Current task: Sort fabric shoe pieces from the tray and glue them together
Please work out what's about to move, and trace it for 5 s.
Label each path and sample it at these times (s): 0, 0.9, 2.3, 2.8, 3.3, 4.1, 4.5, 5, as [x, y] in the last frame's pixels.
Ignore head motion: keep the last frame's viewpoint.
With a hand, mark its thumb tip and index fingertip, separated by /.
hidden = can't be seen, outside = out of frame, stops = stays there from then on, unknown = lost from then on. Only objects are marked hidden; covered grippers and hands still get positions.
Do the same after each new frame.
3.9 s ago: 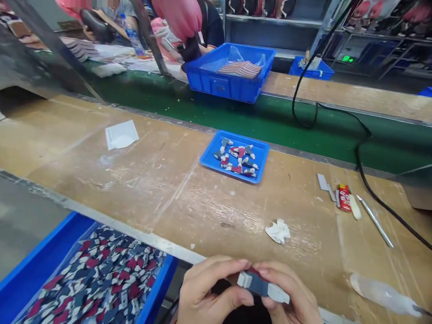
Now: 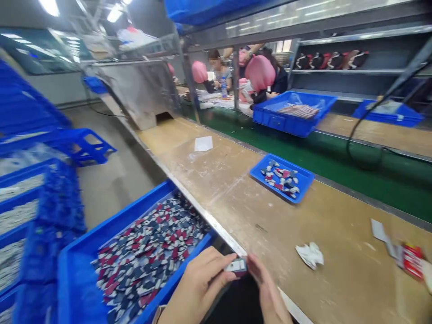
navy and grey fabric shoe piece: [236, 265] [289, 320] [297, 310] [209, 261] hidden hidden hidden hidden
bunch of navy, grey and red fabric shoe pieces: hidden hidden hidden hidden hidden hidden [177, 243] [175, 281]
left hand: [231, 270]/[239, 259] [295, 289]/[294, 283] outside/[305, 288] [222, 276]/[210, 248] [187, 251]/[181, 236] [190, 245]/[187, 237] [167, 240]/[190, 238] [173, 235]/[203, 307]
right hand: [261, 279]/[247, 270] [284, 285]/[283, 313] [301, 283]/[293, 296] [244, 272]/[228, 284] [232, 279]/[231, 287] [235, 275]/[230, 286] [234, 276]/[229, 285] [239, 278]/[234, 286]

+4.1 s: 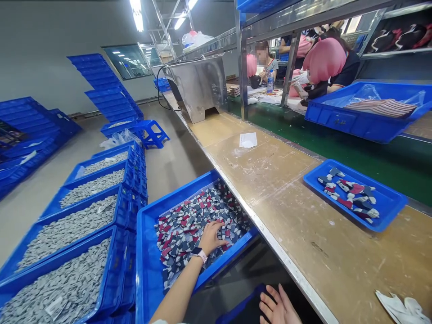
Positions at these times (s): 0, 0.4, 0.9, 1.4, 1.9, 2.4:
bunch of navy, grey and red fabric shoe pieces: hidden [227, 231] [246, 278] [228, 255] hidden hidden
left hand: [227, 233]/[225, 225] [221, 227]/[237, 230] [240, 228]/[278, 321] [233, 222]/[246, 267] [211, 227]/[209, 231] [207, 243]/[205, 236]
right hand: [275, 282]/[267, 289] [275, 282]/[266, 288] [282, 288]/[272, 292] [283, 287]/[271, 293] [279, 286]/[270, 292] [278, 286]/[270, 293]

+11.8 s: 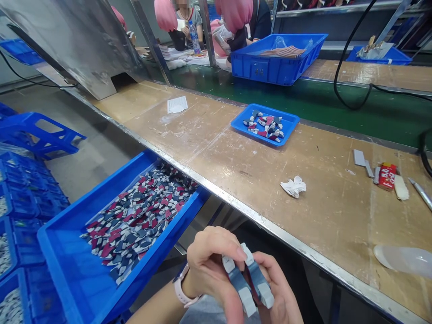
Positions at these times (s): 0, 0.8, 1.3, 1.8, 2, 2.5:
bunch of navy, grey and red fabric shoe pieces: [248, 280] [248, 277] [249, 274] [256, 282] [257, 283] [252, 274]
left hand: outside/[243, 262] outside/[248, 261] outside/[246, 260] outside/[263, 268] outside/[269, 267] outside/[265, 267]

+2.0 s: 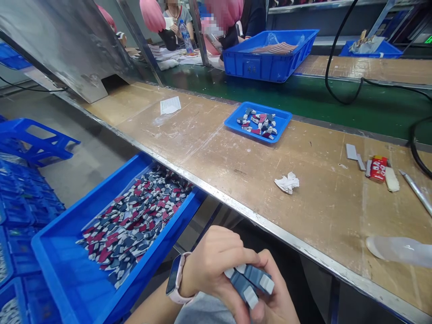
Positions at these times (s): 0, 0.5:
bunch of navy, grey and red fabric shoe pieces: [249, 281] [245, 272]
right hand: [259, 317]/[246, 279] [249, 298]/[244, 272]

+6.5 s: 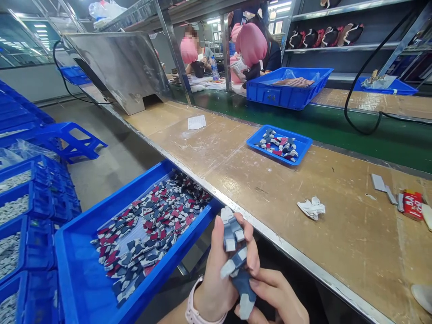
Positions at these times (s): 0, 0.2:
bunch of navy, grey and red fabric shoe pieces: [237, 261] [245, 254]
left hand: [222, 214]/[242, 223] [231, 215]/[246, 224]

